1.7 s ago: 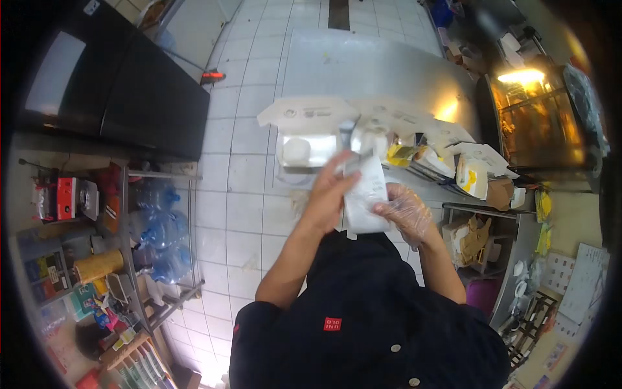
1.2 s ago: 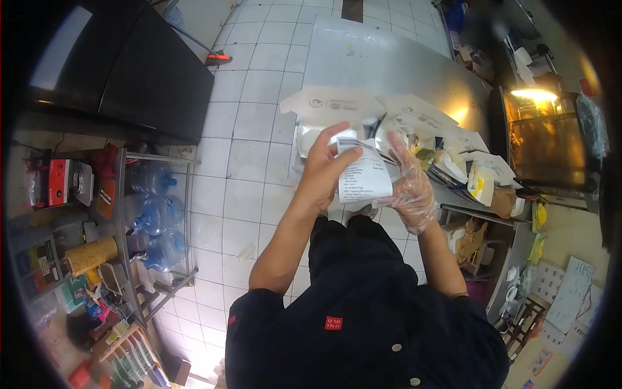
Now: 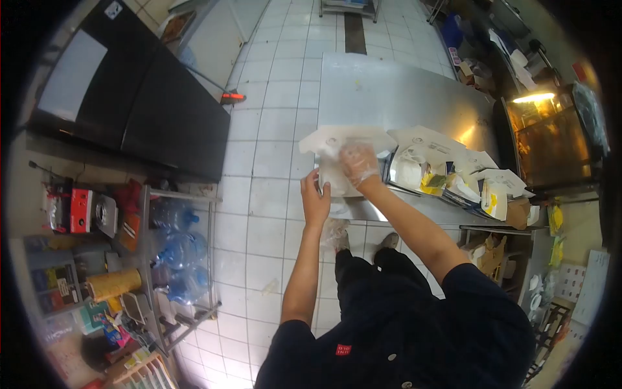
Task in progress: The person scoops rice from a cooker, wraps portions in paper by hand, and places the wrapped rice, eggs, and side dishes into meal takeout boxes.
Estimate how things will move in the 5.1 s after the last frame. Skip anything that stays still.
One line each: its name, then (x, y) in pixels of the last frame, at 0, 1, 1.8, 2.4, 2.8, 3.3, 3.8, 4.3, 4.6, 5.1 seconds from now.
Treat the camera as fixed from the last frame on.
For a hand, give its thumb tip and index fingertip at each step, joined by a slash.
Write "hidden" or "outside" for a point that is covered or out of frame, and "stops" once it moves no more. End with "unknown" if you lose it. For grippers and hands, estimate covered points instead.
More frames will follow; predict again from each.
small green condiment packet: hidden hidden hidden (555, 294) (559, 292) (555, 300) (546, 311) (539, 294) (526, 293) (383, 200)
small dark red sauce packet: hidden hidden hidden hidden hidden hidden hidden (536, 326) (532, 287) (384, 197)

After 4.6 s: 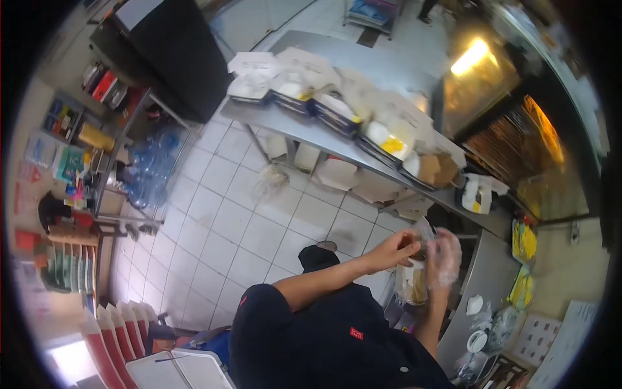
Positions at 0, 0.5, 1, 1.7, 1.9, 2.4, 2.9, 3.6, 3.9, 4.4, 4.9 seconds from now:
small green condiment packet: (416, 248) (245, 85) hidden hidden hidden hidden hidden hidden hidden hidden hidden
small dark red sauce packet: (425, 236) (247, 84) hidden hidden hidden hidden hidden hidden hidden hidden hidden
pale green serving spoon: hidden hidden hidden (526, 232) (525, 231) (539, 239) (525, 236) (517, 235) (516, 243) (512, 253) (521, 246)
left hand: (415, 244)/(420, 239) (245, 92)/(243, 93) (278, 156)/(272, 155) (501, 268)/(501, 265) (516, 258)/(514, 257) (521, 246)/(520, 239) (521, 246)/(519, 238) (518, 255)/(517, 248) (478, 252)/(475, 250) (358, 279)/(353, 283) (366, 216)/(365, 223)
right hand: (429, 247)/(434, 246) (372, 231)/(377, 224) (436, 301)/(438, 299) (525, 244)/(525, 243) (523, 241)/(522, 241) (537, 247)/(539, 244) (524, 244)/(525, 243) (525, 242)/(524, 242) (526, 250)/(526, 250) (528, 258)/(527, 257) (536, 250)/(536, 249)

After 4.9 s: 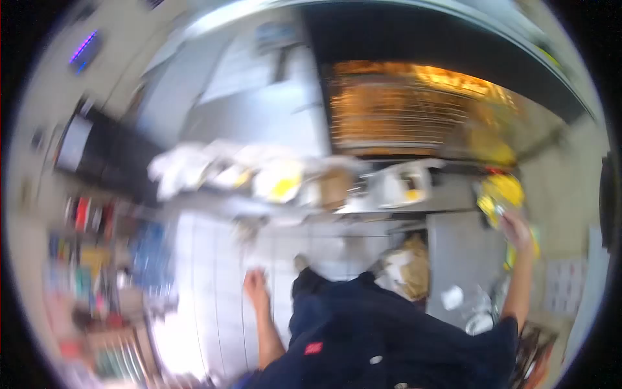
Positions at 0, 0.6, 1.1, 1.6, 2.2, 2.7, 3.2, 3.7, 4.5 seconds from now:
pale green serving spoon: (491, 207) (183, 177) (193, 178) (210, 204) (500, 200) (495, 196) (495, 196) (495, 196) hidden
crumpled clear plastic: (473, 303) (473, 303) (473, 303) (473, 303) (473, 303) (473, 303) (473, 303) (473, 303) (475, 291)
left hand: (256, 272)/(260, 277) (93, 324)/(79, 321) (87, 312)/(79, 307) (84, 269)/(79, 249) (337, 268)/(339, 255) (457, 301)/(479, 258) (472, 296)/(505, 262) (500, 274)/(520, 246) (460, 301)/(478, 290)
right hand: (504, 213)/(502, 212) (172, 187)/(172, 192) (180, 192)/(180, 190) (193, 211)/(193, 214) (503, 223)/(498, 224) (478, 273)/(485, 270) (492, 267)/(487, 262) (507, 269)/(508, 270) (490, 291)/(501, 292)

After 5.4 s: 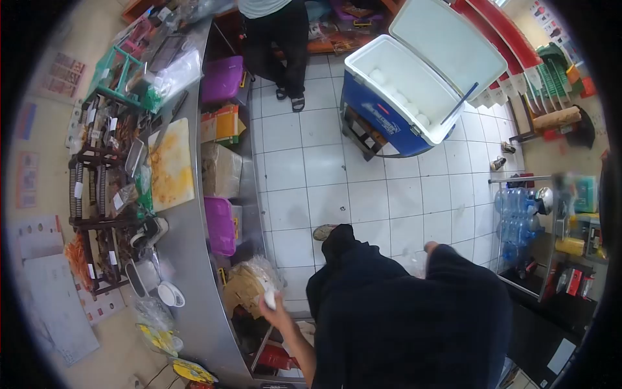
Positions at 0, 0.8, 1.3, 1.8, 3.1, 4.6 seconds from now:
paper-wrapped rice portion: (270, 297) (425, 88) hidden hidden hidden hidden
stained white cutting board: (171, 164) (171, 164) (171, 164) (171, 164) (166, 163) outside
kitchen knife with dark handle: (167, 119) (167, 119) (167, 119) (156, 132) (180, 147) outside
left hand: (278, 294)/(265, 292) (365, 281)/(351, 281) (358, 287)/(354, 287) (185, 211)/(186, 216) (168, 206)/(180, 204) outside/(458, 385)
right hand: (427, 243)/(433, 239) (437, 82)/(430, 89) (296, 143)/(289, 141) (176, 109)/(165, 106) (173, 127)/(173, 126) outside

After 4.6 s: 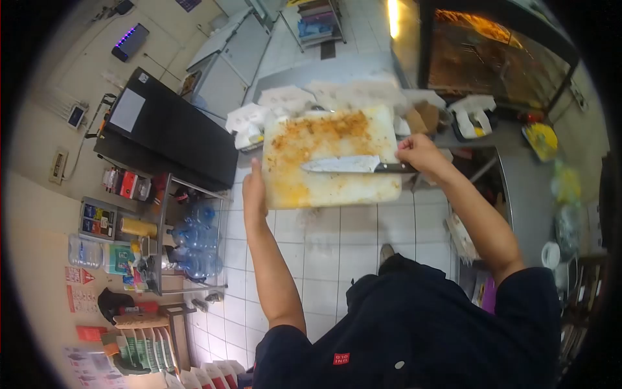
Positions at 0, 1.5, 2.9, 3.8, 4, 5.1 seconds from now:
stained white cutting board: (331, 158) (329, 82) stops
kitchen knife with dark handle: (356, 165) (334, 95) stops
takeout box with rice, egg and sauce packet: (473, 120) (473, 120) (493, 115) (504, 368) outside hidden
left hand: (254, 158)/(271, 170) (282, 55)/(286, 61) (457, 129)/(433, 130) (506, 211)/(502, 212) (507, 235)/(503, 234) (406, 175)/(401, 176)
right hand: (398, 153)/(401, 154) (333, 49)/(334, 50) (512, 134)/(512, 132) (497, 386)/(495, 387) outside (537, 205)/(545, 203)

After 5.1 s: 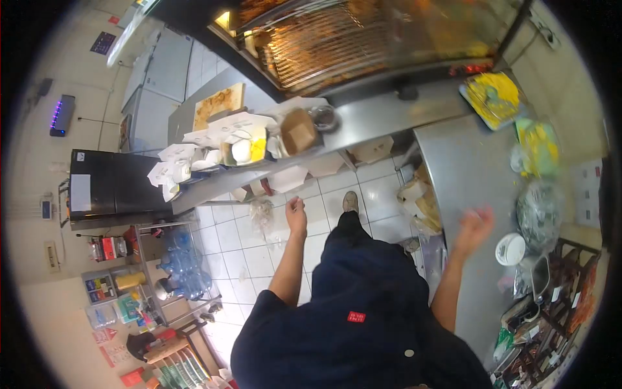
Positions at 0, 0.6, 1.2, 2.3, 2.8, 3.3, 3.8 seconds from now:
takeout box with rice, egg and sauce packet: hidden hidden (481, 388) (466, 386) (459, 385) stops
clear cup of dark sauce: (324, 119) (342, 116) (452, 235) (467, 360) (468, 363) hidden hidden
takeout box with brown paper liner: (295, 133) (297, 129) (347, 120) (496, 338) (493, 348) stops
left hand: (300, 198)/(298, 197) (283, 155)/(281, 155) (315, 133)/(313, 134) (497, 316)/(491, 311) (490, 330)/(485, 323) (433, 266)/(433, 257) (229, 172)/(231, 172)
right hand: (469, 219)/(485, 212) (324, 121)/(335, 104) (444, 228)/(465, 237) outside (471, 371)/(477, 376) (414, 316)/(413, 313) (285, 164)/(300, 154)

